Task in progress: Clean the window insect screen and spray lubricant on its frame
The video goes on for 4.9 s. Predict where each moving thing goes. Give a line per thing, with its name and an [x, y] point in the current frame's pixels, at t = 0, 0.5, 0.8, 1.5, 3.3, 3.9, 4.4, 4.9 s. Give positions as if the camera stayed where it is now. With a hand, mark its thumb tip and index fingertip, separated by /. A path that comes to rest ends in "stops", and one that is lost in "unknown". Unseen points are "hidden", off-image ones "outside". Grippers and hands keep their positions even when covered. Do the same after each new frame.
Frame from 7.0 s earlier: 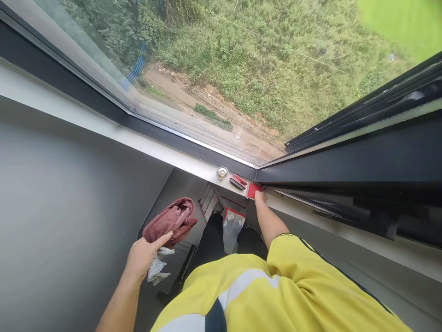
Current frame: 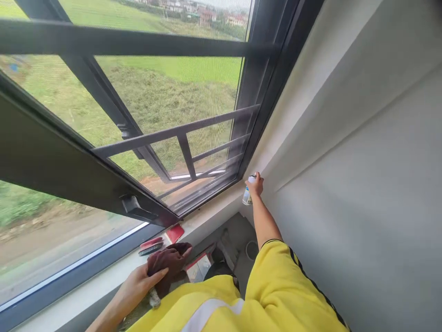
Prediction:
bunch of maroon and patterned rags: [168, 266] [158, 273] [144, 286] [133, 303] [107, 313] [102, 311] [98, 310] outside
lubricant spray can: [249, 191] [241, 203] [227, 216] [230, 212] [142, 192] hidden [104, 187] [102, 277]
left hand: [171, 267]/[171, 268] [158, 278]/[156, 282] [145, 289]/[146, 289] [134, 310]/[135, 315] [105, 314]/[126, 301] unknown
right hand: [248, 181]/[257, 172] [239, 194]/[247, 186] [223, 207]/[228, 196] [225, 203]/[231, 193] [130, 183]/[127, 150] unknown

